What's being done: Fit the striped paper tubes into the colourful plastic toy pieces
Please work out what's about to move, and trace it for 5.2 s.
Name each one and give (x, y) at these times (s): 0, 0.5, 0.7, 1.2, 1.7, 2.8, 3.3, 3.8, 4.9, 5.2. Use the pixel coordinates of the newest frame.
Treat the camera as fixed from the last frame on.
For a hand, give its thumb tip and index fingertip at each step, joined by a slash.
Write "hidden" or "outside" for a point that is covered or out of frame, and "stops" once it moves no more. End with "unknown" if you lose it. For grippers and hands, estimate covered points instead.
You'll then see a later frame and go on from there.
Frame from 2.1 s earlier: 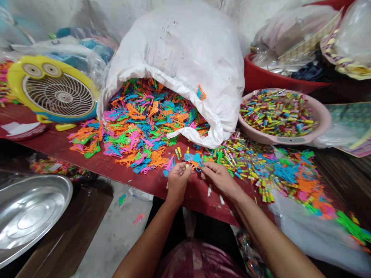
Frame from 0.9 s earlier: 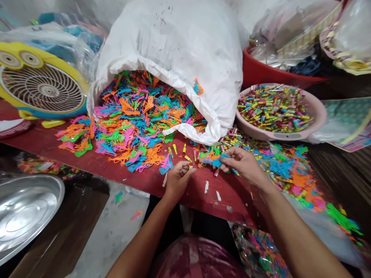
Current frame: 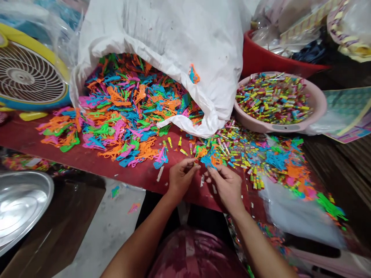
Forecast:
bunch of blue plastic toy pieces: (208, 161) (204, 163) (204, 164) (203, 164) (279, 155) hidden hidden hidden hidden hidden
bunch of blue and pink plastic toy pieces: (161, 158) (161, 158) (161, 158) (161, 158) (161, 158) (180, 141) (194, 153) (205, 163) (210, 160) (210, 160)
handful of striped paper tubes: hidden hidden hidden hidden hidden (171, 159) (182, 159) (192, 163) (197, 164) (196, 163)
left hand: (199, 167)/(197, 161) (199, 167)/(198, 162) (199, 168)/(198, 164) (200, 169)/(201, 166) (184, 157)/(189, 154) (177, 160)/(176, 155) (192, 156)/(190, 158) (197, 164)/(198, 164) (205, 168)/(203, 160) (200, 166)/(202, 158)
right hand: (210, 168)/(206, 174) (206, 170)/(203, 177) (207, 171)/(205, 180) (205, 171)/(204, 179) (282, 157)/(283, 163) (187, 152)/(187, 157) (198, 166)/(198, 173) (208, 164)/(205, 165) (207, 165)/(209, 159) (208, 165)/(206, 164)

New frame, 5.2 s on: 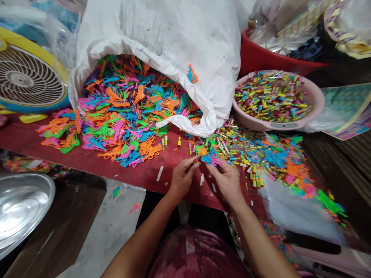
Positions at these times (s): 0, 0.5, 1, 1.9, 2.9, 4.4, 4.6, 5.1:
bunch of orange plastic toy pieces: hidden hidden hidden hidden (176, 141) (199, 156) (197, 156) (292, 144)
handful of striped paper tubes: hidden hidden hidden (166, 138) (167, 163) (189, 163) (187, 163) hidden
left hand: (199, 165)/(201, 157) (201, 167)/(200, 159) (200, 168)/(203, 164) (179, 143)/(179, 143) (170, 160)/(169, 155) (191, 165)/(194, 164) (190, 166)/(193, 164) (169, 147)/(171, 143)
right hand: (207, 164)/(205, 163) (208, 166)/(205, 165) (209, 167)/(207, 172) (286, 153)/(298, 150) (183, 149)/(185, 155) (201, 165)/(200, 173) (199, 165)/(198, 170) (281, 150)/(279, 157)

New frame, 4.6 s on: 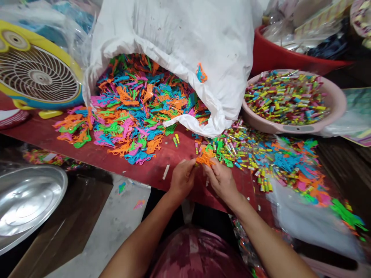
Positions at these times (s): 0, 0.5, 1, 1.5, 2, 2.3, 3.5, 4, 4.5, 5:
bunch of orange plastic toy pieces: (205, 157) (308, 149) hidden hidden hidden hidden hidden hidden hidden hidden
bunch of orange plastic toy pieces: hidden hidden hidden hidden (170, 141) (184, 142) (213, 150) (205, 154) (208, 154) (210, 156)
handful of striped paper tubes: hidden hidden hidden hidden (178, 153) (170, 151) (186, 155) (192, 156) (194, 158) (197, 159)
left hand: (197, 166)/(200, 165) (176, 146)/(178, 142) (181, 152)/(181, 153) (180, 161)/(183, 155) (178, 156)/(180, 151) (176, 151)/(173, 143) (192, 157)/(193, 151) (197, 158)/(194, 150) (197, 161)/(197, 157) (198, 163)/(201, 157)
right hand: (206, 166)/(205, 171) (295, 154)/(292, 162) (220, 154)/(214, 151) (161, 143)/(155, 142) (177, 138)/(174, 139) (189, 146)/(188, 144) (210, 155)/(204, 157) (203, 159)/(200, 160) (206, 159)/(203, 160) (209, 162)/(206, 163)

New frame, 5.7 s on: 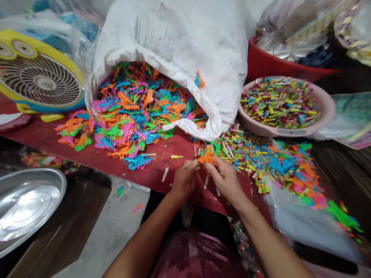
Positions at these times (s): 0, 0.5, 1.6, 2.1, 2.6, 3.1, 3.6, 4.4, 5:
bunch of orange plastic toy pieces: (208, 158) (301, 149) hidden hidden hidden hidden hidden hidden hidden
bunch of blue plastic toy pieces: hidden hidden (176, 145) (189, 157) (195, 163) (216, 152) (205, 162) stops
yellow striped paper tube: (176, 157) (176, 158) (158, 160) (177, 161) (184, 166) (189, 162) (194, 164) (194, 164) hidden
left hand: (197, 169)/(201, 162) (176, 159)/(175, 156) (171, 158)/(169, 153) (187, 160)/(185, 164) (188, 166)/(185, 173) (195, 164)/(193, 170) (197, 166)/(195, 171) stops
right hand: (206, 163)/(207, 169) (290, 153)/(296, 156) (182, 153)/(182, 155) (194, 166)/(192, 166) (200, 164)/(193, 153) (215, 159)/(218, 156) (202, 166)/(201, 164) (205, 169)/(202, 170) (203, 168)/(202, 173)

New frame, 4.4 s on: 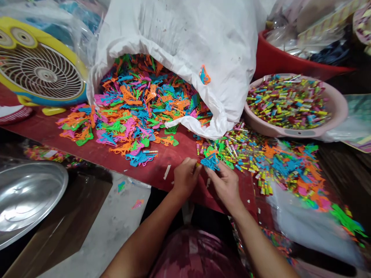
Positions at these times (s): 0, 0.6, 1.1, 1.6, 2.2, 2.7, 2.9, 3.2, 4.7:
bunch of blue plastic toy pieces: (210, 162) (208, 163) (304, 157) hidden hidden hidden hidden hidden hidden
bunch of green and orange plastic toy pieces: hidden hidden hidden hidden (231, 159) (230, 163) (228, 162) (218, 157) hidden
left hand: (199, 165)/(197, 170) (198, 166)/(198, 171) (168, 147)/(171, 142) (180, 157)/(181, 157) (196, 149)/(202, 146) (190, 152)/(190, 148) (193, 155)/(192, 154) (205, 164)/(202, 158) (204, 155)/(205, 150)
right hand: (208, 168)/(205, 169) (206, 167)/(205, 172) (292, 157)/(303, 160) (191, 158)/(184, 153) (231, 163)/(229, 160) (232, 165)/(230, 162) (225, 166)/(226, 160) (215, 163)/(218, 162) unknown

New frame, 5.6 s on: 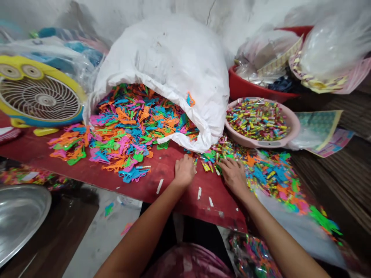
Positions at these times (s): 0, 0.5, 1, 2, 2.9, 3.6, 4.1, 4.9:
bunch of pink and green plastic toy pieces: hidden hidden hidden (180, 151) (189, 167) (199, 168) (199, 170) (272, 160)
handful of striped paper tubes: hidden hidden hidden (167, 170) (179, 169) (187, 172) (188, 174) hidden
left hand: (194, 165)/(192, 164) (188, 171)/(191, 173) (189, 167)/(187, 163) (171, 170)/(170, 167) (185, 171)/(185, 171) (192, 174)/(188, 176) (191, 176)/(190, 179) (173, 162)/(172, 161)
right hand: (223, 168)/(216, 163) (155, 173)/(148, 165) (151, 164)/(143, 165) (179, 153)/(180, 150) (191, 176)/(189, 171) (196, 176)/(196, 179) (198, 177)/(195, 177) (267, 166)/(271, 168)

